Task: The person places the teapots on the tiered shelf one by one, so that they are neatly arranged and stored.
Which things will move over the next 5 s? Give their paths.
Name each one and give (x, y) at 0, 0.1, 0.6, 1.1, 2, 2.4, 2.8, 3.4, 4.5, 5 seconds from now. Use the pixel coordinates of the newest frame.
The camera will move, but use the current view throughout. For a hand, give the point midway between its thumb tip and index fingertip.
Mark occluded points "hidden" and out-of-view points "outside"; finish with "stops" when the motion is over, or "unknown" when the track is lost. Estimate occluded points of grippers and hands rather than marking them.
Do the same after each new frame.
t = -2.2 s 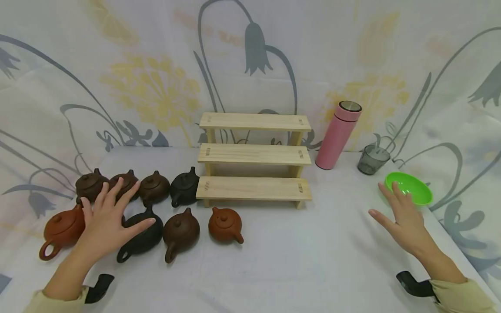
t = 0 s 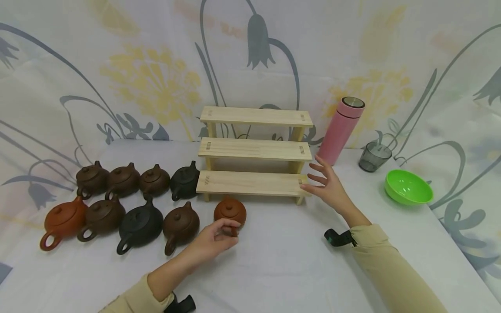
small red-brown clay teapot: (230, 213) (231, 214) (234, 217) (242, 200) (263, 151) (273, 128) (284, 114) (288, 111) stops
left hand: (242, 230) (238, 230) (236, 228) (235, 211) (266, 162) (278, 137) (289, 121) (296, 115) (267, 129) (244, 149)

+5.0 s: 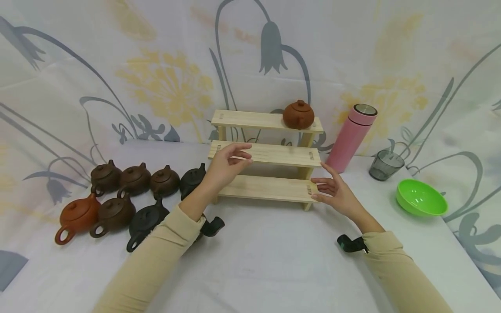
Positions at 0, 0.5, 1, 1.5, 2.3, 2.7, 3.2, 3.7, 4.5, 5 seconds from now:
round brown clay teapot: (189, 223) (189, 223) (189, 223) (189, 223) (192, 224) (202, 226) (217, 195) (240, 167) (258, 116) (262, 112)
left hand: (254, 153) (227, 175) (196, 198) (183, 224) (189, 245) (200, 247) (216, 215) (239, 183) (263, 127) (267, 119)

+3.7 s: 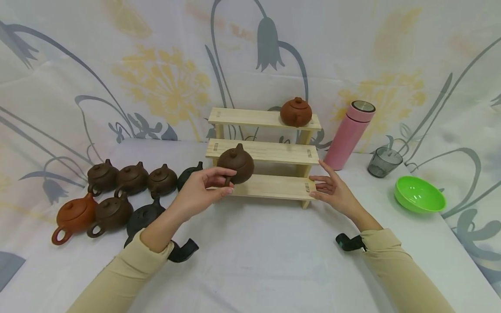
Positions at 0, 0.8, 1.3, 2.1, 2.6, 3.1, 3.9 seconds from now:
round brown clay teapot: (236, 165) (254, 114) (258, 110) (262, 109) stops
left hand: (237, 182) (260, 125) (264, 117) (268, 116) (251, 127) (213, 148) (189, 177)

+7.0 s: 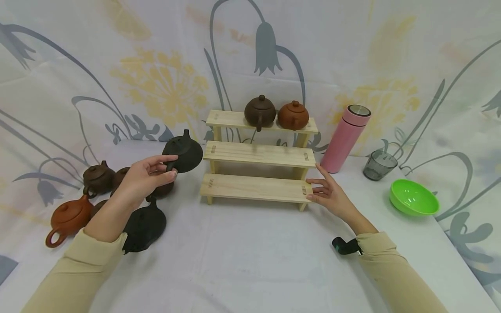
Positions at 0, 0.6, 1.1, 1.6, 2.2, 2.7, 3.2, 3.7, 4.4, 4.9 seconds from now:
small black clay teapot: (182, 153) (197, 124) (208, 117) (217, 113) (225, 112) stops
left hand: (180, 164) (196, 135) (208, 125) (218, 120) (224, 116) (228, 114) (218, 122) (189, 138) (158, 179) (139, 210)

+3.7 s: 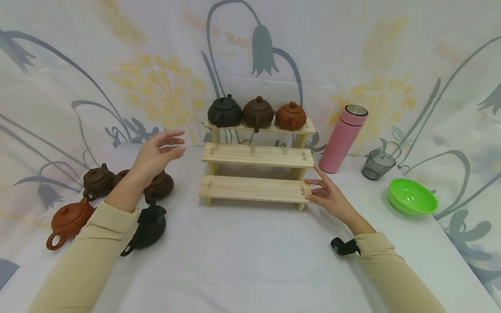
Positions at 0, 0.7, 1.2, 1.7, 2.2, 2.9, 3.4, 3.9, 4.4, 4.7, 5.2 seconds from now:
wide black clay teapot: (147, 229) (147, 229) (147, 229) (147, 229) (144, 225) (153, 230) (174, 215) (207, 191) (232, 176) (245, 170) (263, 160)
left hand: (188, 140) (157, 181) (139, 212) (134, 239) (135, 246) (148, 244) (169, 231) (201, 208) (229, 191) (243, 184) (264, 173)

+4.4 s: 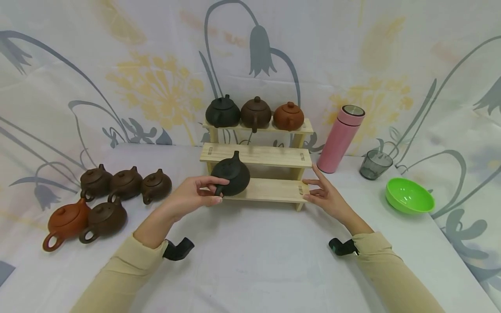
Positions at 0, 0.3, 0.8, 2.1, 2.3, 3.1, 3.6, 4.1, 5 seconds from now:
wide black clay teapot: (230, 177) (243, 170) (261, 160) (285, 156) stops
left hand: (228, 191) (242, 184) (262, 173) (294, 166) (294, 165) (261, 171) (222, 174) (184, 180) (155, 189)

